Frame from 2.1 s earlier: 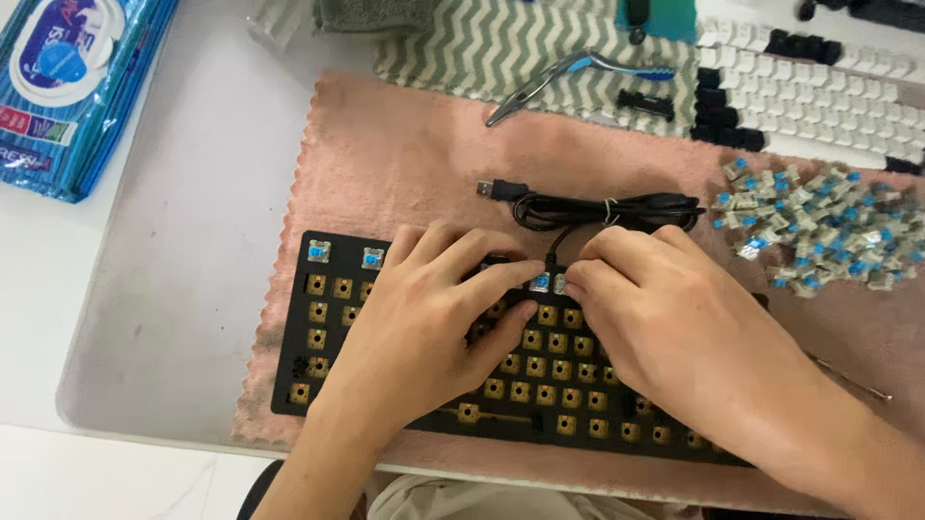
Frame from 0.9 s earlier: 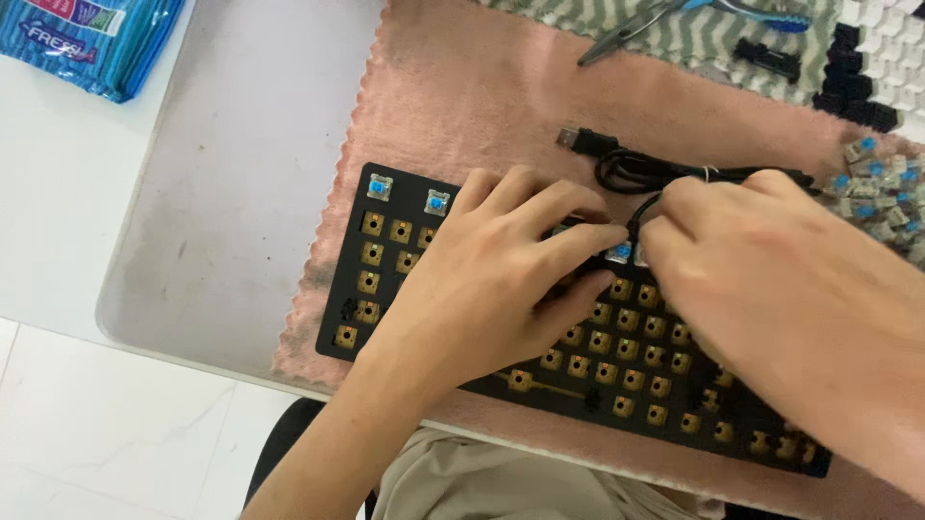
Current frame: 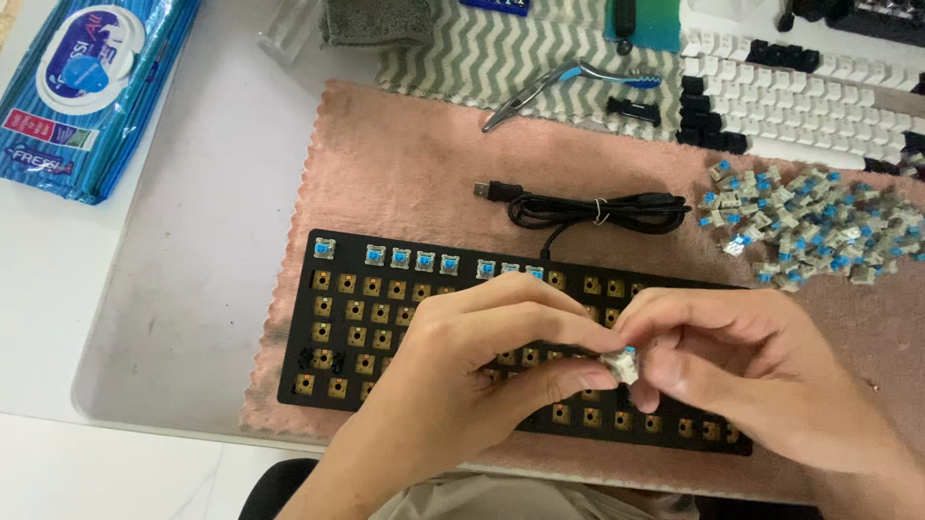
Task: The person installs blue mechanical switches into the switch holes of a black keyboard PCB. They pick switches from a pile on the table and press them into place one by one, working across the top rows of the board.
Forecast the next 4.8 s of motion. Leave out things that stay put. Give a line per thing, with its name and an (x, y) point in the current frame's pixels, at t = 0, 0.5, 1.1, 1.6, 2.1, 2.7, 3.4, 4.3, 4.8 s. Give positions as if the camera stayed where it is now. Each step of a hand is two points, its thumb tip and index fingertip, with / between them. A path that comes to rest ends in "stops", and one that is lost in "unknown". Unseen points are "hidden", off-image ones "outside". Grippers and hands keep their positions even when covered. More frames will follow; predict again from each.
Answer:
blue mechanical switch: (623, 364) (627, 383) (572, 275) (562, 277) stops
blue mechanical switch: hidden hidden hidden hidden hidden hidden (762, 282) (609, 268) (590, 281)
left hand: (609, 383)/(619, 343) (621, 388)/(628, 382) (491, 276)/(499, 267) (424, 273)/(437, 253) (402, 280)/(411, 257) (550, 323)/(570, 273) (567, 307)/(581, 279) (559, 301)/(564, 276) (563, 297)/(564, 272)
right hand: (652, 354)/(607, 351) (642, 379)/(601, 371) (583, 293)/(575, 268) (575, 294)/(571, 301) (577, 288)/(579, 310) (728, 290)/(707, 250) (791, 300)/(762, 278) (625, 279)/(610, 258) (606, 285)/(590, 270)

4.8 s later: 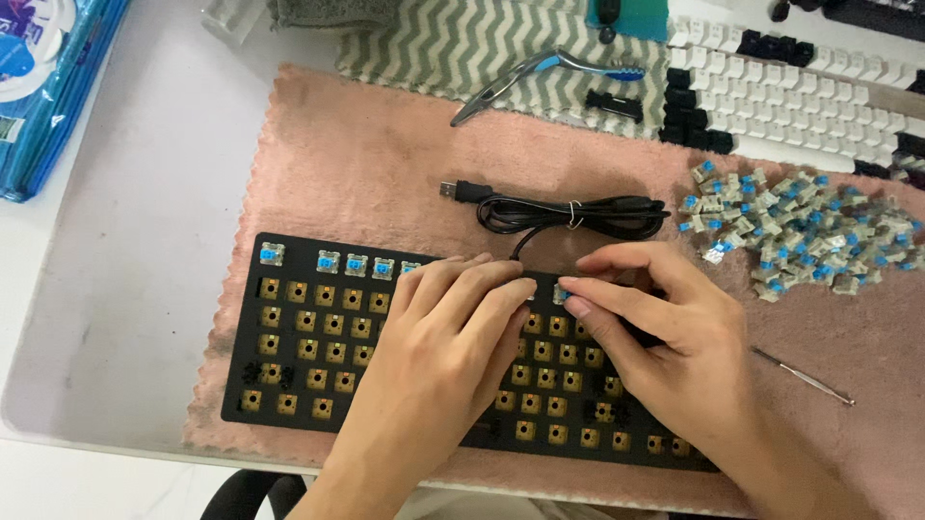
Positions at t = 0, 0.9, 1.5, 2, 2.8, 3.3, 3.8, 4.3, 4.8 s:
blue mechanical switch: hidden hidden (765, 287) (774, 305) (662, 313) (590, 294) stops
left hand: (528, 316)/(530, 288) (550, 354)/(579, 299) (559, 350)/(585, 297) (560, 348)/(581, 299) (557, 340)/(572, 293) (555, 341)/(558, 294) (548, 339)/(552, 293) (547, 346)/(579, 297) (549, 352)/(598, 306)
right hand: (576, 300)/(560, 283) (737, 274)/(723, 253) (768, 312)/(772, 308) (772, 328)/(786, 300) (681, 329)/(667, 319) (590, 304)/(597, 288) (593, 300)/(593, 293) (718, 281)/(699, 247) (736, 304)/(730, 281)

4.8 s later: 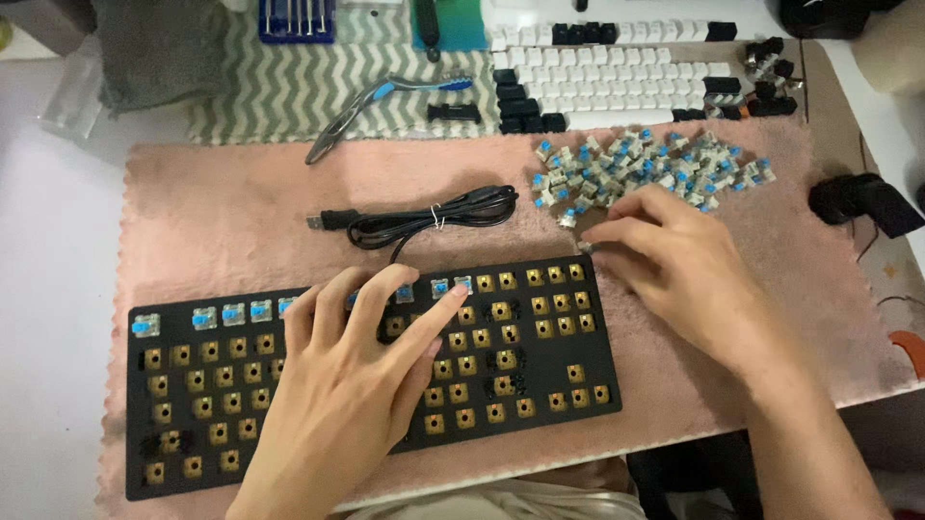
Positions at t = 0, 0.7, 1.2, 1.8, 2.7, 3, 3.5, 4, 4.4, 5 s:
blue mechanical switch: (585, 244) (568, 250) (478, 283) (475, 281) (481, 288) (478, 286) (481, 286) (488, 281) stops
left hand: (431, 347)/(460, 293) (425, 349)/(453, 293) (423, 336)/(415, 296) (421, 330)/(413, 292) (426, 338)/(412, 298) (423, 336)/(411, 297) (415, 334)/(405, 298) (400, 336)/(416, 297) (470, 356)/(491, 282) (474, 374)/(492, 277)
right hand: (598, 260)/(587, 241) (577, 275)/(567, 235) (493, 294)/(476, 282) (495, 283)/(475, 280) (505, 288)/(507, 281) (527, 286)/(502, 279) (517, 275)/(502, 277) (550, 248)/(539, 221) (692, 233)/(677, 209) (621, 205)/(623, 197)

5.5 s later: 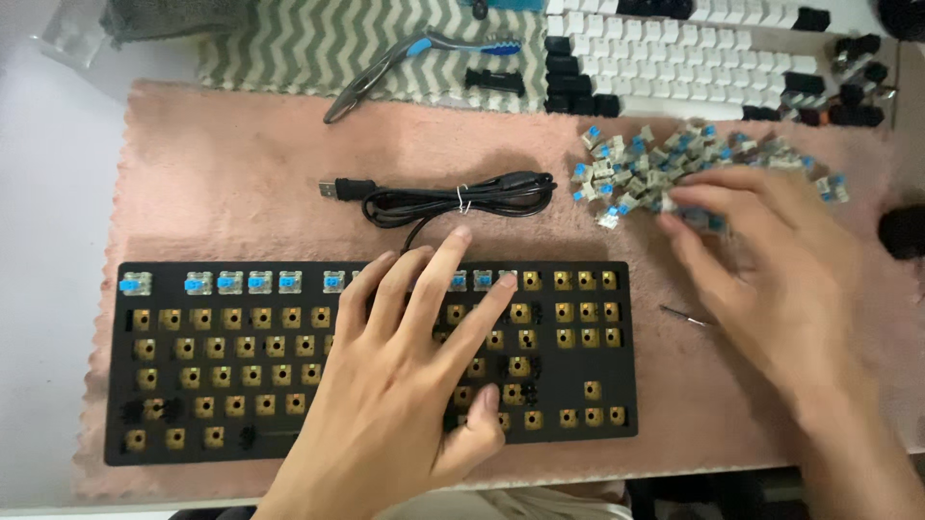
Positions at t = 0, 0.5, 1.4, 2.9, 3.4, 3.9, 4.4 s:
blue mechanical switch: (668, 204) (602, 280) (528, 281) stops
blue mechanical switch: hidden hidden hidden (674, 237) (622, 288) (561, 284) (556, 283)
left hand: (487, 385)/(511, 282) (482, 385)/(500, 294) (480, 384)/(488, 294) (521, 384)/(542, 286) (513, 382)/(535, 290) (470, 381)/(491, 287) (473, 387)/(485, 283)
right hand: (665, 210)/(677, 196) (620, 291)/(597, 261) (536, 286)/(526, 278) (674, 247)/(687, 236) (632, 301)/(613, 270) (574, 301)/(561, 286) (571, 286)/(565, 275)

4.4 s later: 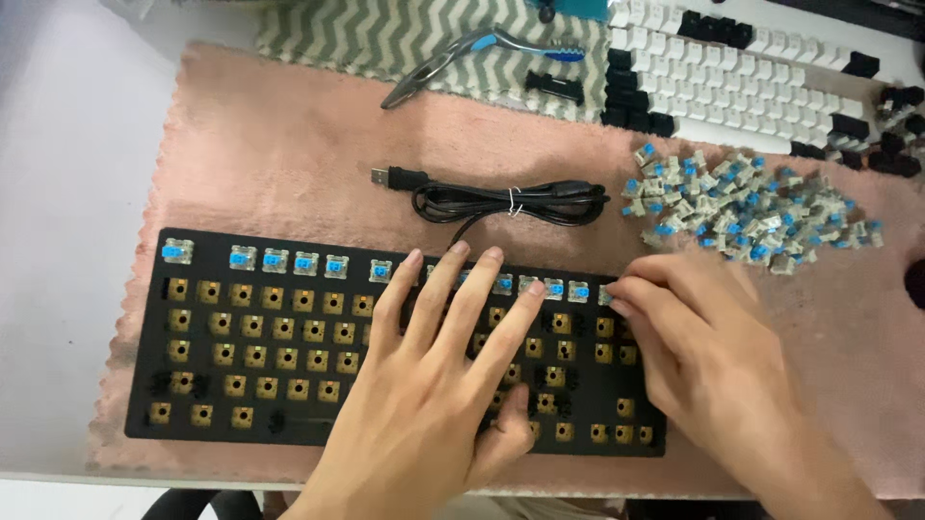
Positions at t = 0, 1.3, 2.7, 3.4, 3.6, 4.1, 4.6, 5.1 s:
blue mechanical switch: hidden hidden (654, 238) (648, 300) (644, 299) (638, 295) stops
left hand: (516, 390)/(545, 287) (516, 389)/(538, 287) (515, 386)/(552, 295) (533, 380)/(551, 292) (539, 378)/(548, 293) stops
right hand: (623, 299)/(616, 288) (629, 310)/(619, 294) (655, 247)/(657, 223) (650, 321)/(649, 301) (681, 313)/(648, 296) (654, 300)/(650, 286) (645, 298)/(633, 291) (650, 350)/(641, 298)

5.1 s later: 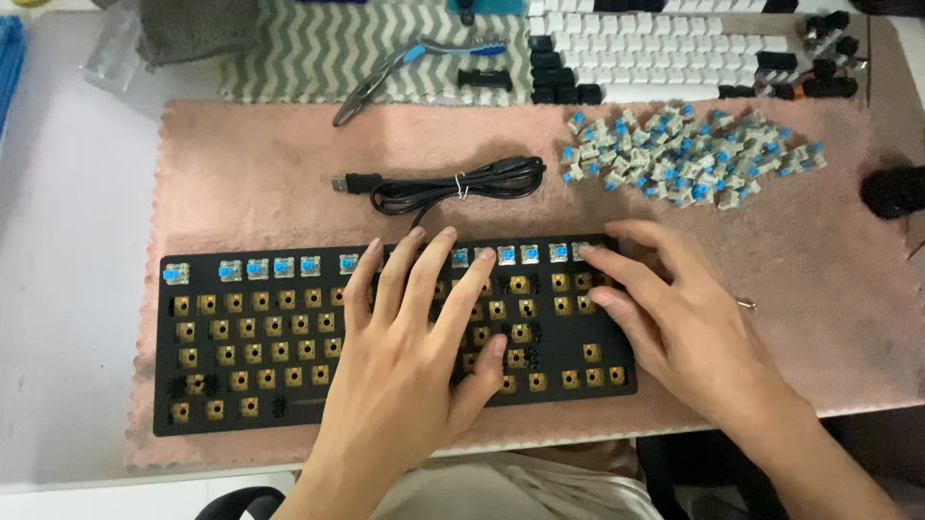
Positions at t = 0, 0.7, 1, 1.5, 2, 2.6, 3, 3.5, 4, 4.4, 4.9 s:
blue mechanical switch: hidden (590, 188) (629, 243) (604, 253) stops
blue mechanical switch: hidden hidden hidden hidden hidden hidden hidden hidden (606, 209) (612, 282) (605, 283)
right hand: (603, 297)/(589, 252) (594, 208)/(595, 182) (640, 264)/(633, 238) (622, 254)/(611, 249) (612, 249)/(608, 251) (631, 279)/(610, 254) (609, 277)/(587, 249) (600, 214)/(603, 192) (606, 211)/(606, 202) (621, 289)/(621, 280) (610, 292)/(612, 274)

